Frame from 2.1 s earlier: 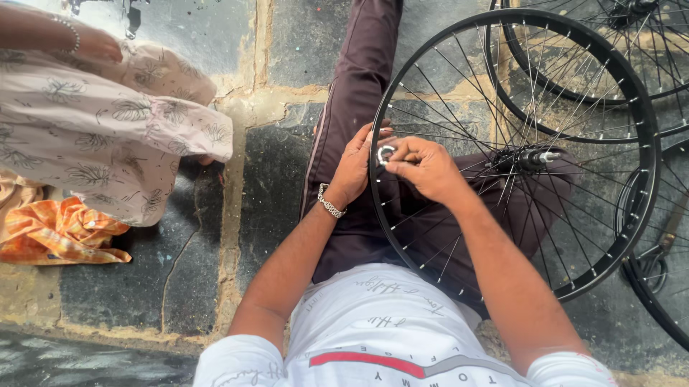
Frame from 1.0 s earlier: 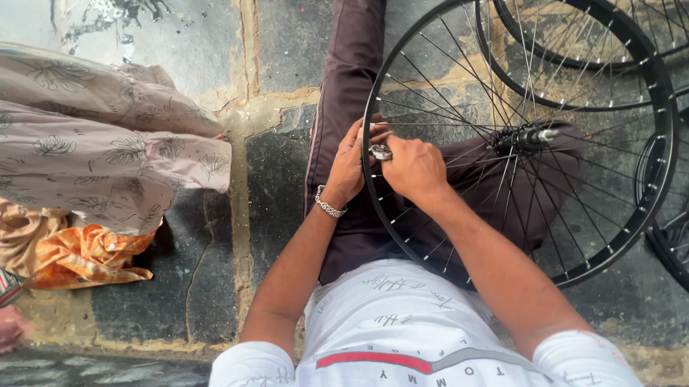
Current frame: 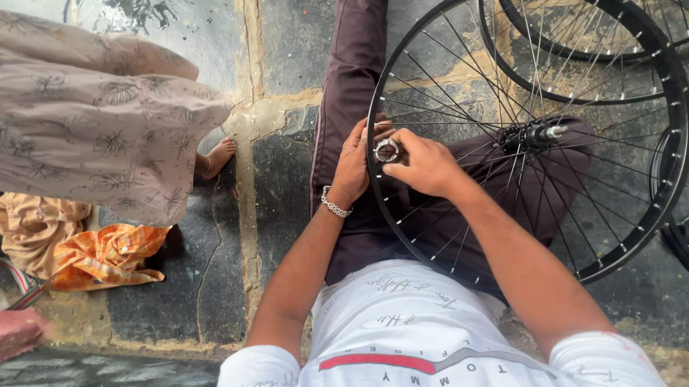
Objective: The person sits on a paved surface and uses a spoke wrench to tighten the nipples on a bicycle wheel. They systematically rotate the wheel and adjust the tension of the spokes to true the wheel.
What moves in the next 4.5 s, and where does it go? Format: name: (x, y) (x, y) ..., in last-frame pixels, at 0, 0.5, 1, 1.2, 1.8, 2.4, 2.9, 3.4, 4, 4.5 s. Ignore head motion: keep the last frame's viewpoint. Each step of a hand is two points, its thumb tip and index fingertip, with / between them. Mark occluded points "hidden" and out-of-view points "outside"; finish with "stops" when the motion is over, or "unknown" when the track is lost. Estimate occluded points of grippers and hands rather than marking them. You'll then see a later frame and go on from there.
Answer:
right hand: (389, 169)/(396, 149) (393, 157)/(395, 151) (389, 162)/(394, 157) (392, 153)/(400, 138) (400, 163)/(394, 144) (391, 163)/(396, 158) (391, 164)/(394, 141) (388, 169)/(396, 161) (391, 156)/(393, 147) (390, 160)/(393, 158)

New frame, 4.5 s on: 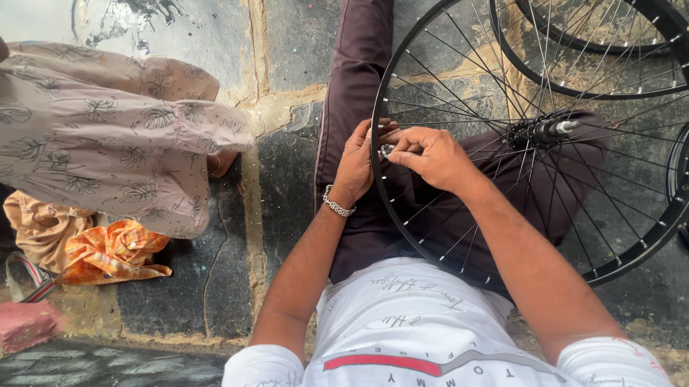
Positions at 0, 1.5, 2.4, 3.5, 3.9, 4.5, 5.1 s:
round silver spoke wrench: (388, 151) (394, 150) (396, 149) (400, 118) (397, 99) (387, 136) (389, 137)
left hand: (375, 129)/(388, 121) (375, 127)/(388, 124) (380, 125)/(393, 121) (380, 105)/(393, 96) (370, 130)/(387, 129) (369, 128)/(386, 121) (371, 128)/(387, 121)
right hand: (393, 158)/(396, 156) (399, 147)/(403, 132) (394, 159)/(404, 141) (403, 115)/(410, 117) (399, 104)/(408, 100) (388, 129)/(391, 128) (393, 130)/(391, 129)

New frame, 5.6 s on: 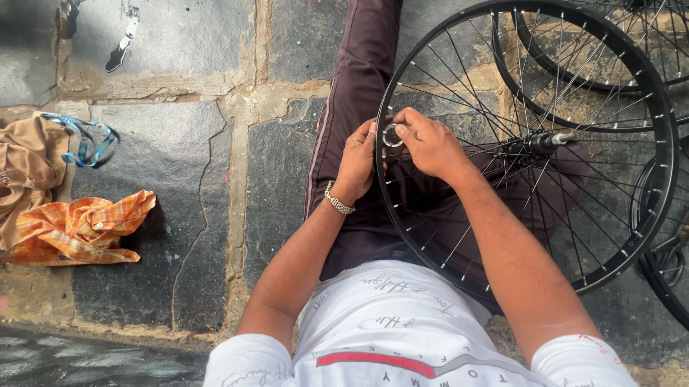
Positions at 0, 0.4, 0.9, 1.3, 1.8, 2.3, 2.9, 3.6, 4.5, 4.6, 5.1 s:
right hand: (398, 127)/(397, 128) (398, 125)/(395, 127) (397, 125)/(395, 128) (399, 124)/(394, 129) (391, 141)/(400, 129) (395, 150)/(402, 134) (396, 141)/(402, 129) (392, 142)/(401, 143) (396, 150)/(401, 137) (396, 150)/(396, 137) (396, 142)/(401, 127)

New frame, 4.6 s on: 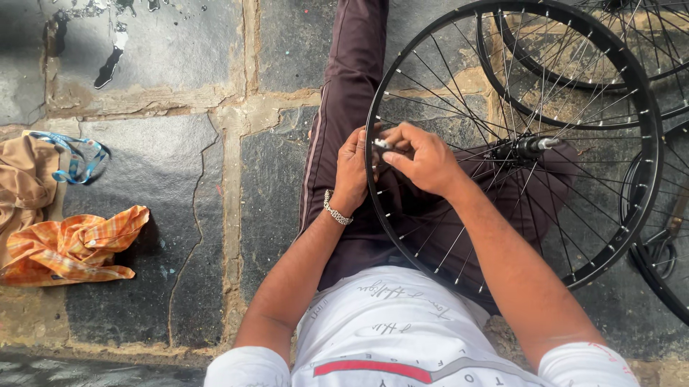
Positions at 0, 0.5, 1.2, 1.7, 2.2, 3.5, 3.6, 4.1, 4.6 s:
right hand: (388, 157)/(388, 144) (388, 149)/(392, 135) (385, 152)/(391, 155) (385, 153)/(396, 146) (385, 156)/(396, 143) (389, 158)/(396, 142) (393, 157)/(389, 145) (384, 144)/(396, 144) (397, 156)/(391, 139)

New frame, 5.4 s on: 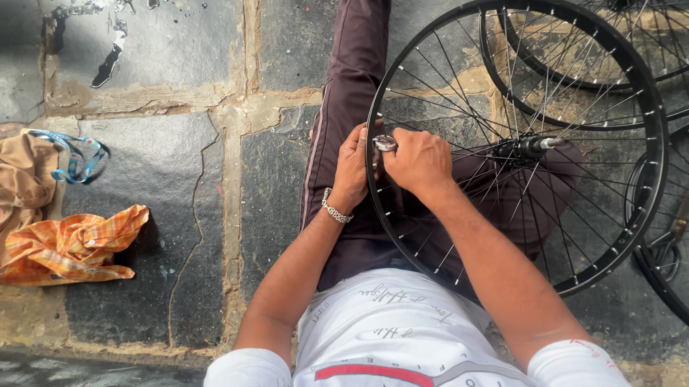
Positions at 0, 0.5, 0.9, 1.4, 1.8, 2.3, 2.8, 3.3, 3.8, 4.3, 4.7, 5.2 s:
round silver spoke wrench: (384, 142) (385, 144) (384, 143) (382, 144) (387, 136) (394, 123) (397, 100) (381, 127) (377, 130) stops
left hand: (365, 130)/(382, 123) (364, 131)/(381, 124) (364, 131)/(381, 125) (363, 132)/(380, 126) (364, 145)/(370, 124) (385, 155)/(374, 140) (378, 153)/(370, 143) (371, 146)/(360, 138) stops
right hand: (387, 142)/(401, 150) (392, 155)/(396, 144) (393, 156)/(392, 139) (384, 149)/(402, 134) (391, 139)/(400, 136) (394, 130)/(404, 126) (394, 103)/(406, 105) (383, 133)/(392, 127) (380, 132)/(377, 123) (380, 125)/(380, 119) (380, 126)/(381, 120) (380, 127)/(383, 129)

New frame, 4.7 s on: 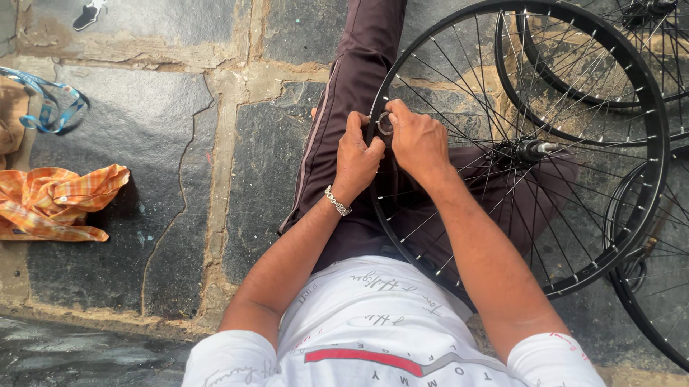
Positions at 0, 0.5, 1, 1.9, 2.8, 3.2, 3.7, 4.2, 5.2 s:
right hand: (390, 114)/(391, 108) (390, 115)/(392, 117) (391, 128)/(400, 111) (387, 133)/(399, 113) (391, 146)/(395, 114) (393, 135)/(403, 127) (389, 144)/(392, 124) (396, 142)/(396, 137) (393, 152)/(397, 130)

